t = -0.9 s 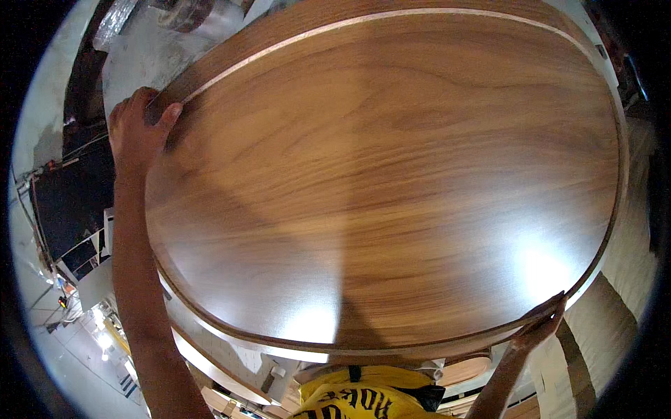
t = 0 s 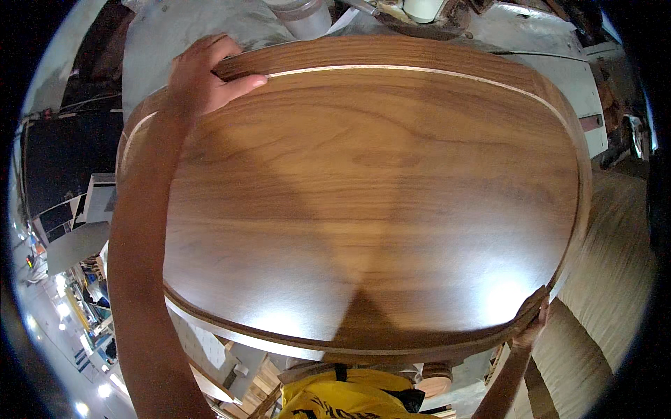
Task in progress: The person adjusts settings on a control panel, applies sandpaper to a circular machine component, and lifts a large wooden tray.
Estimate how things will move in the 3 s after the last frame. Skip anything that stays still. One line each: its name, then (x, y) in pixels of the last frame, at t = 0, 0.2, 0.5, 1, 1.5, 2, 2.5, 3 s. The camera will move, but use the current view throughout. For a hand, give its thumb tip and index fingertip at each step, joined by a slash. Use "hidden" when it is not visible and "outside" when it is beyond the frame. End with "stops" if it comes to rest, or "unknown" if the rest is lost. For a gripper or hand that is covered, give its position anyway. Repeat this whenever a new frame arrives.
large oval wooden tray: (356, 204) (348, 202) (346, 202) (338, 206) (343, 197) (349, 193) (339, 202) (342, 204)
left hand: (260, 81)/(235, 55) (248, 89)/(228, 61) (230, 88)/(215, 61) (303, 75)/(268, 46) (263, 82)/(235, 57) (251, 91)/(227, 59) (324, 78)/(298, 48) (299, 80)/(269, 58)
right hand: (545, 299)/(540, 288) (544, 301)/(537, 290) (529, 305)/(521, 296) (507, 311)/(499, 306) (513, 294)/(529, 274) (506, 285)/(524, 262) (506, 277)/(524, 251) (469, 304)/(507, 284)

